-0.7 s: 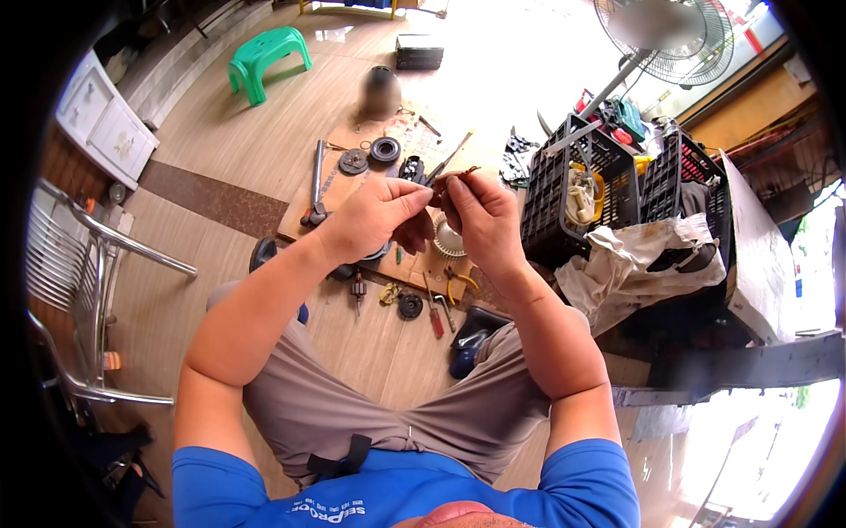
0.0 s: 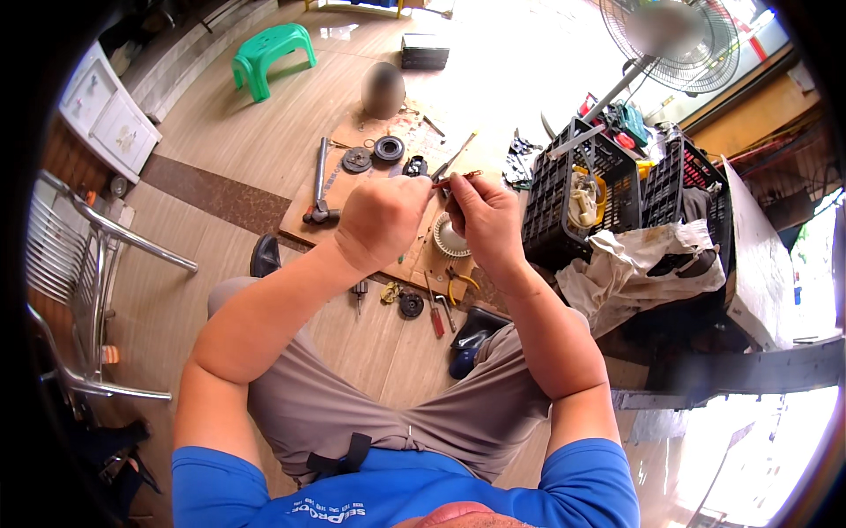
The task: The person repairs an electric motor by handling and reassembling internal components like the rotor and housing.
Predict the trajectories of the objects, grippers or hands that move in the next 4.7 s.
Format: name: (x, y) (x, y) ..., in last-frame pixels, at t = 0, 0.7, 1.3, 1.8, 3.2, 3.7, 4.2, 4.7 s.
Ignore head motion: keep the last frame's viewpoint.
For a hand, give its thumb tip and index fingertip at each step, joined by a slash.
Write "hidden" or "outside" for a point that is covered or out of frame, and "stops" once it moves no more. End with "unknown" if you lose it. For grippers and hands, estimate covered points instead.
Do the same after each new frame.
left hand: (422, 191)/(423, 189) (431, 193)/(428, 191) (426, 188)/(432, 199) (437, 200)/(445, 215) (435, 196)/(426, 198) (435, 200)/(436, 220) (431, 184)/(426, 187) (435, 200)/(440, 216)
right hand: (454, 181)/(442, 188) (452, 183)/(440, 184) (444, 187)/(435, 182) (463, 175)/(448, 182) (446, 186)/(439, 197) (447, 197)/(440, 197) (449, 183)/(439, 182) (451, 193)/(444, 191)

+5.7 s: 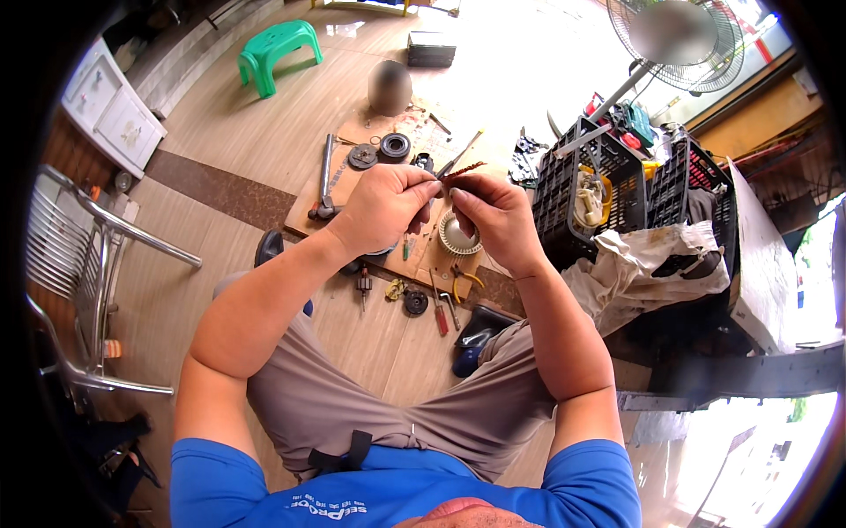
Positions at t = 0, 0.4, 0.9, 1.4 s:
twisted copper wire bundle: (460, 172) (455, 171) (462, 175) (450, 201)
left hand: (437, 185)/(441, 200) (434, 181)/(427, 188) (432, 185)/(428, 191) (439, 205)/(434, 217)
right hand: (455, 192)/(445, 185) (453, 186)/(443, 192) (481, 182)/(478, 173) (457, 211)/(462, 197)

